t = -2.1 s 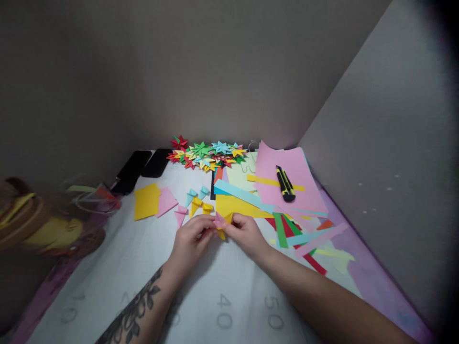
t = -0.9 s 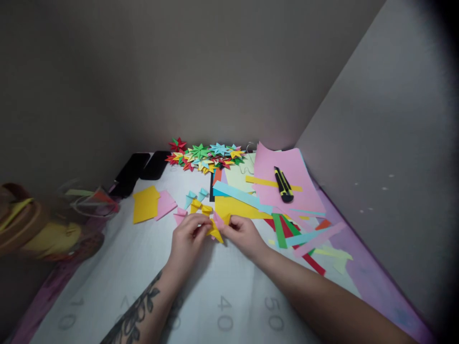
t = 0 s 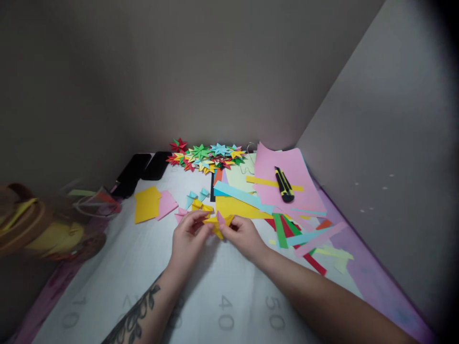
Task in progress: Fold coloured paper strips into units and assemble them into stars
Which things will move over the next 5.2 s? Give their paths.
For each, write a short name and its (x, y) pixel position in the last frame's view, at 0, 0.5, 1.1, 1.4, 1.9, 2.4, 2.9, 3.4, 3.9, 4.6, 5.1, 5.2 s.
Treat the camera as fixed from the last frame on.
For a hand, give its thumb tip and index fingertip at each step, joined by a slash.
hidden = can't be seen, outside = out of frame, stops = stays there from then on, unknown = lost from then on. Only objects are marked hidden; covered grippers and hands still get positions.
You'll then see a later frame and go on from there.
left hand: (210, 223)/(208, 215) (214, 223)/(211, 226) (214, 222)/(211, 226) (213, 225)/(207, 218) (214, 226)/(217, 220) (215, 227)/(216, 226) (217, 229)/(217, 230) (215, 223)/(208, 227) (214, 222)/(206, 215) (216, 229)/(211, 218) (185, 209)/(182, 206) (192, 211)/(191, 209)
right hand: (221, 226)/(224, 234) (220, 221)/(231, 233) (219, 224)/(227, 234) (221, 226)/(224, 232) (222, 225)/(233, 234) (222, 227)/(234, 235) (222, 226)/(234, 234) (219, 227)/(227, 235) (219, 228)/(222, 235) (219, 228)/(221, 231) (228, 212)/(232, 222) (229, 212)/(234, 222)

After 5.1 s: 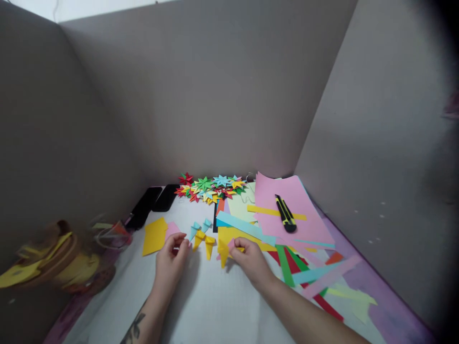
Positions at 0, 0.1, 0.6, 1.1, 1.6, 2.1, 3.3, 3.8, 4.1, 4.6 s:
pink folded paper unit: (185, 248) (185, 248) (185, 248) (185, 251) (214, 262) (221, 262) (220, 262) (221, 264) stops
left hand: (189, 240)/(187, 238) (196, 242)/(195, 240) (179, 240)/(183, 240) (184, 249)/(186, 246) (209, 258)/(205, 260) (216, 257)/(217, 256) (213, 255)/(213, 252) (214, 256)/(212, 252) (214, 254)/(212, 253) (216, 256)/(214, 255)
right hand: (229, 244)/(234, 255) (230, 244)/(235, 255) (233, 243)/(240, 252) (232, 244)/(239, 252) (233, 246)/(237, 253) (230, 247)/(231, 253) (228, 252)/(228, 257) (228, 253)/(228, 259) (228, 254)/(227, 261) (226, 259)/(228, 264)

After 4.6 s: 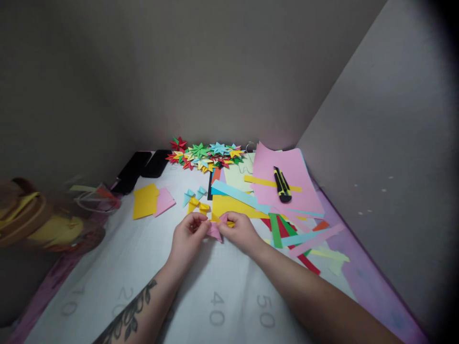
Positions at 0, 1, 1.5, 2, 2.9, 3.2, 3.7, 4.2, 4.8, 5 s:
right hand: (219, 224)/(220, 229) (218, 225)/(218, 230) (217, 225)/(217, 224) (221, 221)/(221, 218) (219, 222)/(219, 218) (220, 222)/(218, 219) (220, 223)/(218, 218) stops

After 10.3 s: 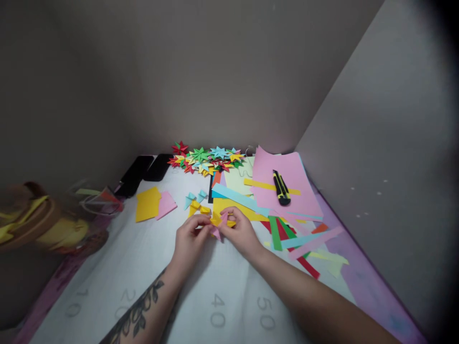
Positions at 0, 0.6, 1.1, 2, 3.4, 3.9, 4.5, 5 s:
right hand: (219, 224)/(222, 216) (221, 223)/(223, 214) (219, 223)/(222, 213) (222, 224)/(222, 215) (218, 222)/(218, 228) (219, 222)/(219, 229) (218, 221)/(221, 231) (219, 220)/(224, 231)

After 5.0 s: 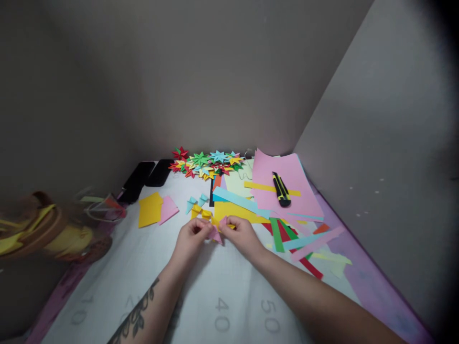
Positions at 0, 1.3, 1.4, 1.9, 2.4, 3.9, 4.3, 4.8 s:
pink folded paper unit: (215, 234) (222, 226) (222, 225) (221, 225) (220, 225) (222, 221) stops
light blue folded paper unit: (191, 204) (191, 204) (191, 204) (191, 204) hidden (217, 227) (217, 229) (215, 231)
left hand: (213, 225)/(206, 232) (190, 214)/(186, 213) (185, 213)/(184, 213) (189, 196)/(185, 200) (185, 193)/(182, 195) (216, 222)/(211, 225) (216, 221)/(211, 227) (215, 220)/(206, 221)
right hand: (220, 224)/(226, 234) (227, 220)/(232, 212) (230, 219)/(233, 210) (230, 219)/(232, 210) (230, 218)/(231, 210) (224, 221)/(227, 214) (223, 223)/(226, 215) (221, 225)/(224, 215)

